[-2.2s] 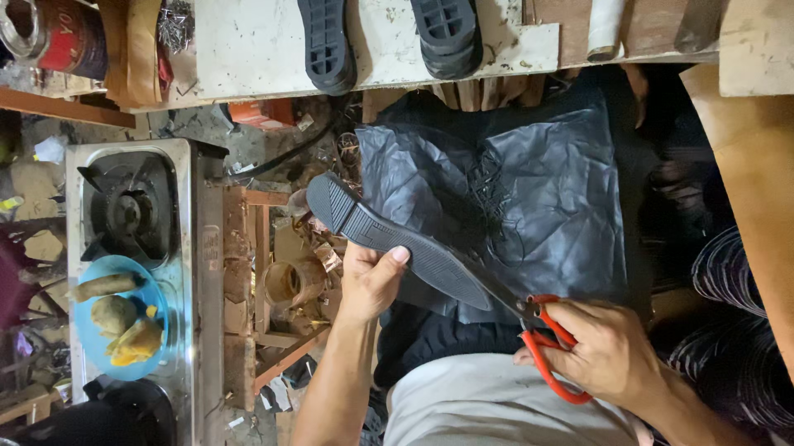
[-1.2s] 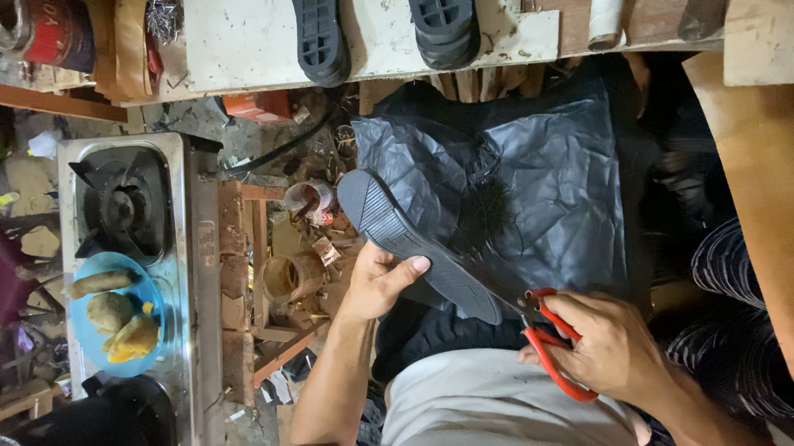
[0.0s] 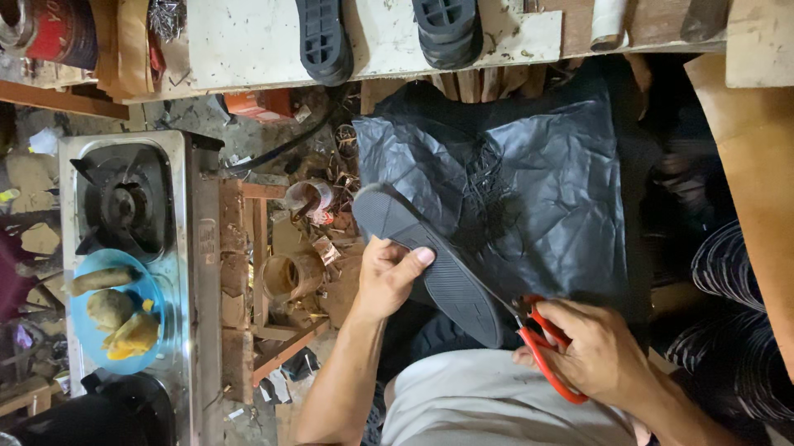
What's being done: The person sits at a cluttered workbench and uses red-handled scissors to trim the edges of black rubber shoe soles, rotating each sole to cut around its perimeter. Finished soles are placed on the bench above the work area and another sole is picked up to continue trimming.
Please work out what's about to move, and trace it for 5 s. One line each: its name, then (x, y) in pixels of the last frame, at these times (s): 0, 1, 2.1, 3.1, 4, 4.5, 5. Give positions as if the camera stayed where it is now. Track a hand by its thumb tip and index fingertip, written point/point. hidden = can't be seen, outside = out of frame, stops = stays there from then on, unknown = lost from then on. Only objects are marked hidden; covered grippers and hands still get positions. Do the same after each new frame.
red-handled scissors: (521, 315) (514, 314) (514, 265) (552, 307) (561, 309) (560, 272) (519, 271)
black rubber shoe sole: (431, 264) (460, 291) (466, 243) (451, 270) (446, 281) (417, 262) (459, 252)
left hand: (428, 254)/(424, 223) (461, 276)/(465, 241) (447, 248)/(458, 214) (446, 287)/(466, 239) (446, 301)/(459, 256) (391, 198)/(447, 179) (434, 215)/(468, 189)
right hand: (516, 360)/(527, 308) (508, 346)/(526, 330) (491, 312)/(524, 255) (542, 354)/(569, 300) (561, 359)/(579, 300) (544, 315)/(573, 282) (510, 307)/(532, 274)

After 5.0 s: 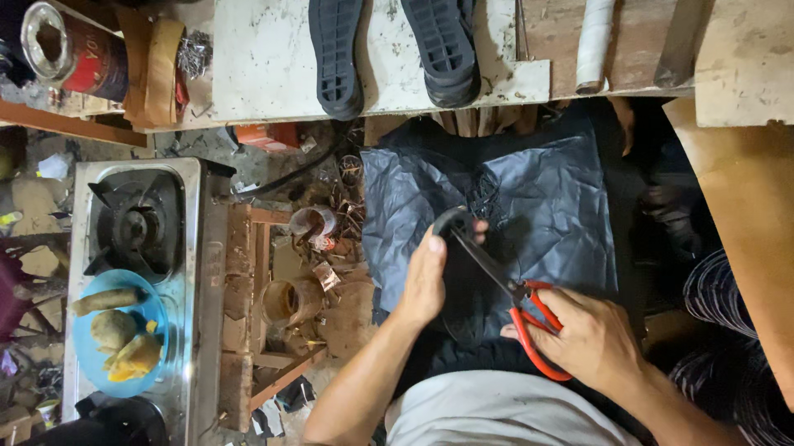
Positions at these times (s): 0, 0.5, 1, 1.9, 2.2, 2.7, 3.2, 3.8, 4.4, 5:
red-handled scissors: (517, 295) (536, 276) (548, 283) (552, 293) (552, 289) (551, 285) (550, 283) (553, 282) (546, 277) (544, 267)
black rubber shoe sole: (459, 275) (458, 289) (438, 307) (428, 312) (353, 155) (337, 16) (335, 21) (338, 30) stops
black rubber shoe sole: (440, 25) (440, 25) (440, 25) (440, 25) (440, 25) (440, 25) (440, 25) outside (451, 266) (464, 271)
left hand: (435, 239)/(467, 215) (424, 226)/(479, 230) (428, 235)/(475, 275) (442, 247)/(472, 286) (310, 190)/(255, 153) (359, 70)/(319, 80) (362, 76)/(310, 63) (397, 26)/(392, 8) (481, 262)/(503, 229) (456, 318)/(473, 277)
right hand: (509, 331)/(531, 298) (525, 313)/(562, 275) (548, 321)/(578, 274) (554, 328)/(576, 286) (550, 317)/(569, 286) (548, 315)/(567, 301) (540, 304)/(571, 290) (542, 302)/(570, 284) (549, 301)/(557, 293) (519, 317)/(532, 281)

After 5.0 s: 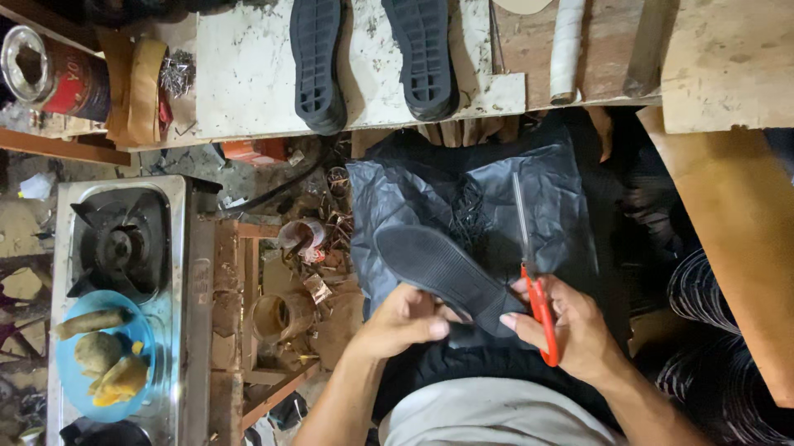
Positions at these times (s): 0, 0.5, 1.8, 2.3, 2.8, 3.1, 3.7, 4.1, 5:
red-handled scissors: (530, 273) (519, 319) (519, 319) (512, 302) (507, 313) (511, 319) (510, 319) (506, 316) (521, 322)
black rubber shoe sole: (452, 279) (395, 243) (451, 268) (438, 267) (443, 280) (439, 275) (446, 281) stops
left hand: (445, 326)/(460, 285) (414, 260)/(410, 240) (459, 297)/(458, 266) (432, 273)/(421, 241) (441, 291)/(437, 254) (435, 284)/(430, 243) (440, 290)/(438, 254) (436, 285)/(433, 256) (429, 284)/(436, 259)
right hand: (507, 322)/(519, 286) (515, 361)/(525, 319) (504, 352)/(522, 347) (499, 346)/(523, 295) (493, 353)/(517, 311) (502, 358)/(521, 311) (498, 363)/(520, 318) (495, 358)/(521, 313) (511, 361)/(534, 323)

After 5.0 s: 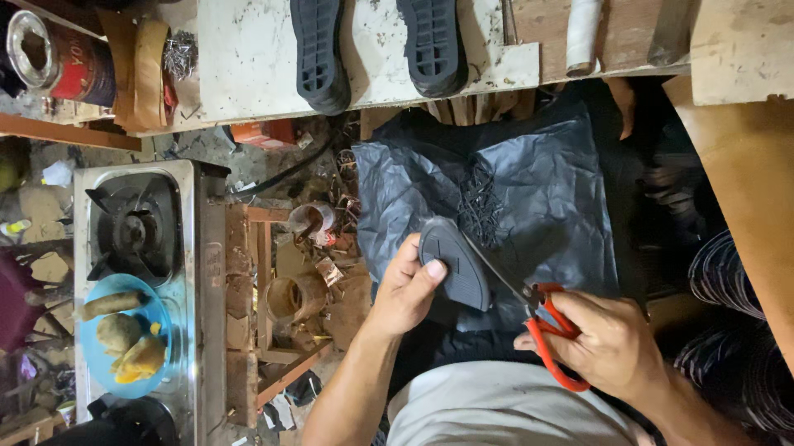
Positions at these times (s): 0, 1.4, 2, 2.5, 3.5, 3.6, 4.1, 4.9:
red-handled scissors: (532, 305) (552, 310) (556, 324) (509, 263) (521, 295) (523, 298) stops
black rubber shoe sole: (454, 264) (441, 292) (444, 307) (475, 286) (414, 238) (413, 239) (429, 249) (434, 246)
left hand: (438, 266)/(446, 242) (435, 296)/(441, 283) (436, 314)/(443, 296) (472, 297)/(472, 248) (414, 255)/(395, 214) (413, 256)/(395, 217) (427, 261)/(410, 215) (435, 250)/(431, 224)
right hand: (521, 344)/(546, 306) (549, 364)/(557, 296) (564, 372)/(588, 333) (498, 306)/(506, 278) (514, 337)/(529, 290) (515, 342)/(531, 301) (522, 344)/(539, 305) (524, 343)/(531, 302)

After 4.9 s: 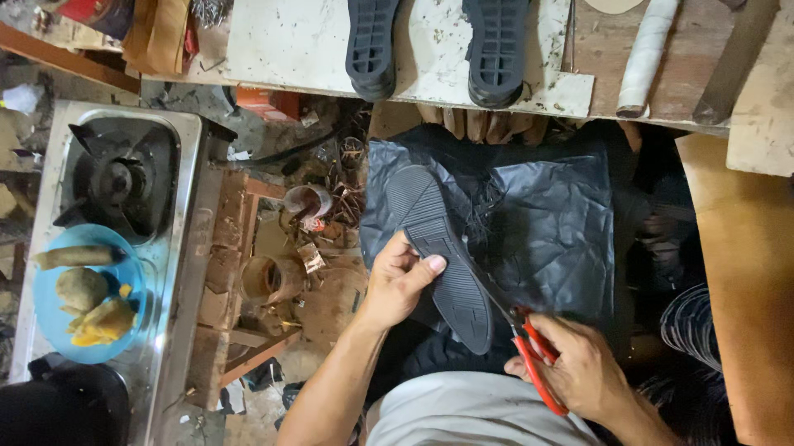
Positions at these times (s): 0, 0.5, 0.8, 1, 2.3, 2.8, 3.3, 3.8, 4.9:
red-handled scissors: (519, 325) (522, 324) (527, 316) (529, 315) (523, 318) (542, 328) (552, 300) (520, 285) (547, 303)
black rubber shoe sole: (440, 258) (454, 264) (471, 267) (469, 271) (455, 278) (451, 281) (409, 290) (450, 305) (423, 327)
left hand: (441, 262)/(441, 235) (452, 260)/(453, 228) (468, 262)/(470, 231) (465, 265)/(467, 234) (436, 282)/(448, 255) (435, 287)/(450, 255) (408, 258)/(434, 193) (440, 262)/(474, 279) (446, 296)/(468, 298)
right hand: (510, 367)/(522, 329) (524, 363)/(526, 346) (517, 352)/(531, 343) (521, 346)/(522, 345) (507, 367)/(538, 315) (527, 379)/(562, 332) (532, 341)/(564, 312) (505, 322)/(546, 285) (548, 345)/(576, 303)

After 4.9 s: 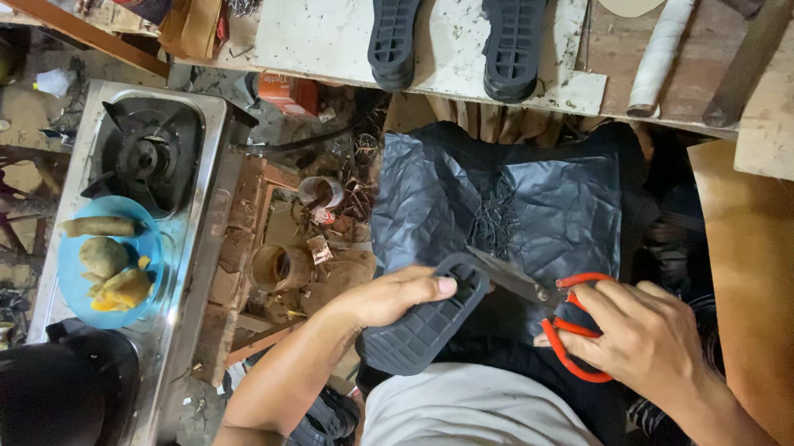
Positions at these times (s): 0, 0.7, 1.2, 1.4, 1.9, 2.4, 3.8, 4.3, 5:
red-handled scissors: (550, 299) (513, 286) (536, 285) (523, 278) (517, 280) (513, 282) (555, 272) (566, 288) (574, 281)
black rubber shoe sole: (426, 316) (455, 280) (394, 186) outside outside outside (442, 272) (436, 282) (479, 302)
left hand: (450, 286)/(471, 291) (442, 249)/(466, 243) (395, 178)/(386, 131) (338, 60)/(303, 36) (410, 41)/(393, 19) (422, 12)/(392, 8) (434, 263)/(449, 245) (430, 274)/(451, 257) (439, 294)/(467, 228)
right hand: (548, 341)/(578, 300) (495, 319)/(530, 290) (519, 312)/(543, 296) (513, 304)/(535, 286) (509, 307)/(529, 289) (507, 311)/(523, 290) (552, 313)/(572, 285) (563, 332)/(581, 304) (553, 319)/(563, 295)

